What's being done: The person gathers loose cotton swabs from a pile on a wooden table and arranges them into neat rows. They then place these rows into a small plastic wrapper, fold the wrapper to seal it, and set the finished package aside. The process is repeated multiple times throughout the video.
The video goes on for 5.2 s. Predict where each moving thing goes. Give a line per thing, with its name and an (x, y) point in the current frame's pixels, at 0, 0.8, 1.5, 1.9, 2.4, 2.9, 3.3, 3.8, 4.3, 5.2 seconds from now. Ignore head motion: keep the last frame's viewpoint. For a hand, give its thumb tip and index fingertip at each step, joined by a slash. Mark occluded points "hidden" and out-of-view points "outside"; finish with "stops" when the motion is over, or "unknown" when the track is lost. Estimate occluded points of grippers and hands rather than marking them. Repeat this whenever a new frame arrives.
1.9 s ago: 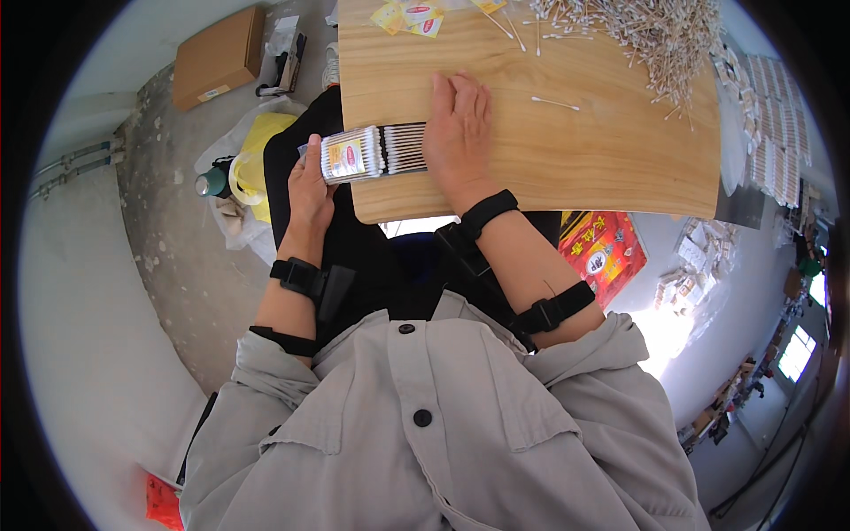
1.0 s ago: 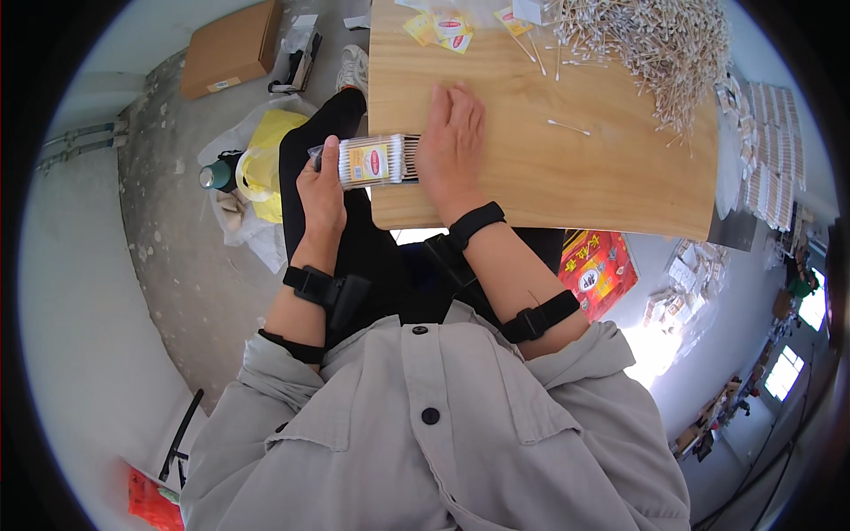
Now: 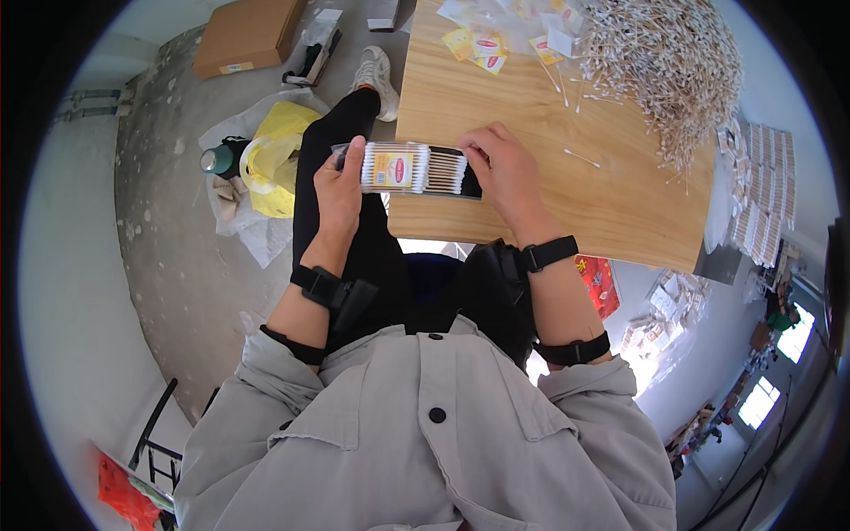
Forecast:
row of cotton swabs: (445, 170) (446, 173) (445, 170) (447, 171) (442, 169) (417, 169) hidden hidden hidden hidden
right hand: (468, 151)/(466, 148) (491, 147)/(491, 145) (469, 147)/(467, 144) (498, 138)/(488, 120) (473, 153)/(479, 128) (441, 150)/(443, 123) (454, 149)/(453, 123) (435, 145)/(435, 122) (440, 132)/(432, 108) (434, 140)/(434, 117)

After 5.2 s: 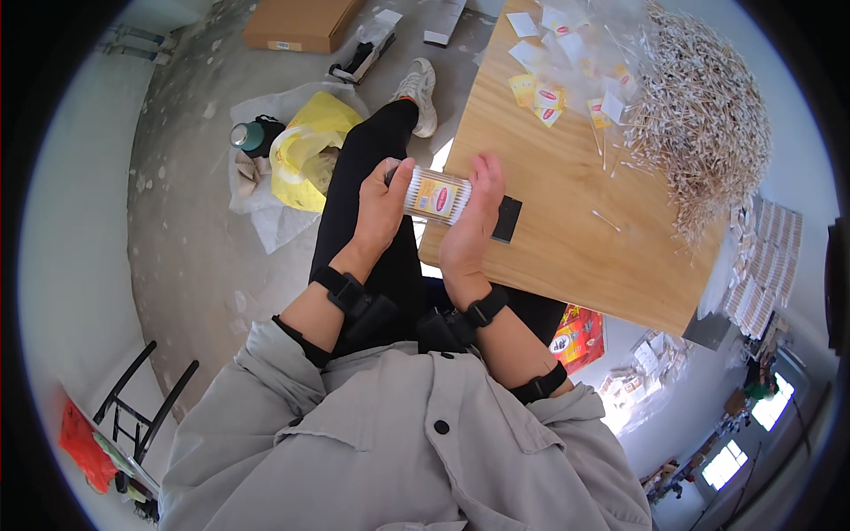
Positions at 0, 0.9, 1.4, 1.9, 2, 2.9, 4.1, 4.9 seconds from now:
labeled plastic cotton swab packet: (437, 196) (434, 195) (418, 192) (416, 193) (418, 193) (316, 185) (498, 325) (511, 300)
left hand: (410, 160)/(416, 176) (424, 184)/(418, 176) (435, 192)/(432, 180) (416, 194)/(411, 183) (420, 193)/(416, 181) (327, 183)/(328, 164) (510, 325)/(524, 288) (511, 285)/(522, 253)
right hand: (484, 180)/(486, 155) (489, 186)/(490, 155) (459, 181)/(464, 147) (452, 185)/(463, 146) (450, 183)/(463, 144) (329, 187)/(333, 122) (541, 349)/(555, 333) (532, 359)/(541, 348)

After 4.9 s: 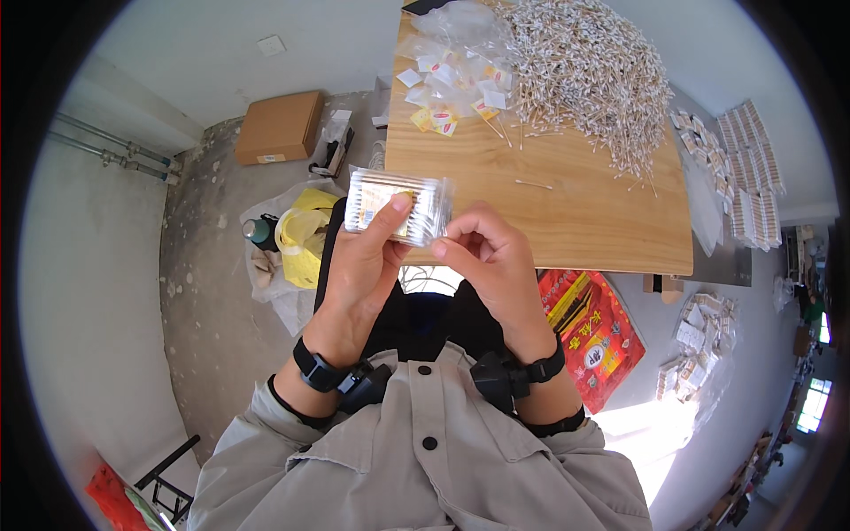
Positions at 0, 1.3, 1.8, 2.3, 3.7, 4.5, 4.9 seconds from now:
labeled plastic cotton swab packet: (397, 208) (460, 238) (460, 240) (458, 245) (463, 242) (452, 244) (450, 246)
left hand: (395, 200)/(403, 187) (448, 240)/(450, 229) (442, 238)/(444, 231) (452, 237)/(450, 236) (453, 251)/(457, 238) (452, 251)/(448, 237) (450, 255)/(448, 239)
right hand: (433, 246)/(442, 240) (477, 239)/(478, 232) (477, 242)/(478, 235) (464, 242)/(464, 240) (478, 244)/(477, 226) (464, 248)/(460, 234) (465, 250)/(461, 236)

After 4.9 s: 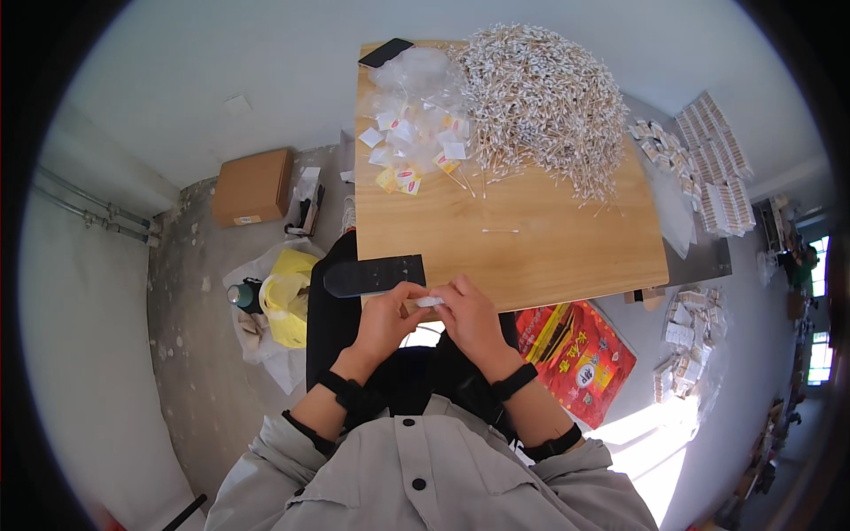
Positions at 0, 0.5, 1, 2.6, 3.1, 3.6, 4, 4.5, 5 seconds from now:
labeled plastic cotton swab packet: (426, 303) (425, 287) (468, 313) (457, 311) (444, 285) (443, 284) (436, 287) stops
left hand: (427, 311)/(423, 296) (423, 305)/(409, 269) (474, 333)/(459, 313) (465, 316)/(457, 296) (440, 297)/(436, 267) (438, 291)/(437, 276) (435, 291)/(437, 279) (436, 290)/(434, 288) (427, 280)/(426, 280)
right hand: (441, 305)/(435, 293) (443, 295)/(441, 280) (479, 316)/(453, 294) (459, 308)/(439, 284) (454, 291)/(452, 276) (449, 291)/(448, 271) (450, 289)/(446, 273) (446, 286)/(444, 282) (447, 276)/(441, 282)

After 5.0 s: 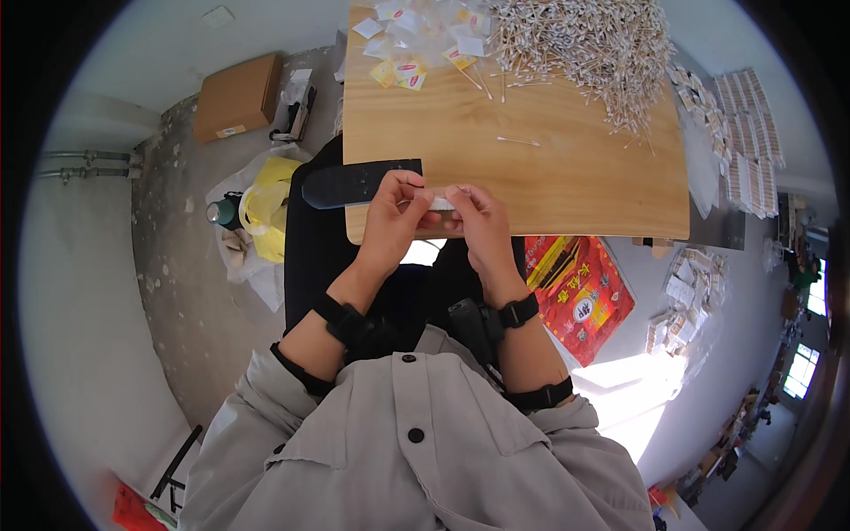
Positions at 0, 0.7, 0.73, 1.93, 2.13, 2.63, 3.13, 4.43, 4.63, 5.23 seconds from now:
labeled plastic cotton swab packet: (440, 202) (443, 199) (444, 198) (450, 192) (449, 212) (439, 223) (758, 159) hidden hidden hidden
left hand: (427, 191)/(425, 190) (434, 210)/(434, 190) (434, 209)/(434, 190) (427, 212)/(416, 162) (457, 228)/(447, 192) (455, 232)/(441, 195) (402, 201)/(396, 181) (379, 195)/(378, 188) (374, 193)/(373, 185) (390, 168)/(392, 161)
right hand: (452, 187)/(443, 194) (447, 208)/(447, 193) (448, 207)/(447, 193) (470, 205)/(462, 180) (461, 217)/(449, 190) (452, 236)/(436, 213) (710, 190)/(702, 185) (465, 69)/(464, 58) (465, 74)/(467, 68) (430, 114)/(433, 108)

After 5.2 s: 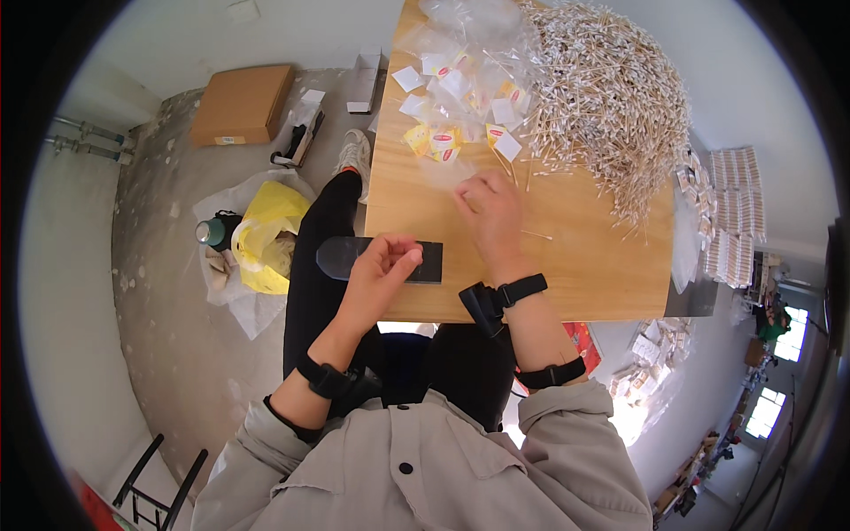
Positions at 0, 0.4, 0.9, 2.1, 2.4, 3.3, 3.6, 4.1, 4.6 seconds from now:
empty clear zip bag: (449, 173) (439, 190) (406, 228) (395, 288) (395, 289) (400, 294) (379, 297) (371, 298) (304, 268)
empty clear zip bag: (449, 170) (440, 186) (431, 191) stops
left hand: (414, 254)/(414, 242) (404, 238)/(402, 223) (390, 230)/(399, 233) (403, 309)/(403, 253) (403, 312)/(404, 256) (408, 313)/(408, 261) (387, 314)/(387, 266) (371, 314)/(375, 270) (306, 284)/(304, 242)
right hand: (458, 197)/(462, 192) (450, 212)/(455, 208) (453, 232)/(455, 223) (407, 284)/(403, 281) (411, 283)/(404, 286) (408, 290)/(410, 288) (390, 293)/(393, 290) (377, 285)/(382, 282) (414, 270)/(415, 267)

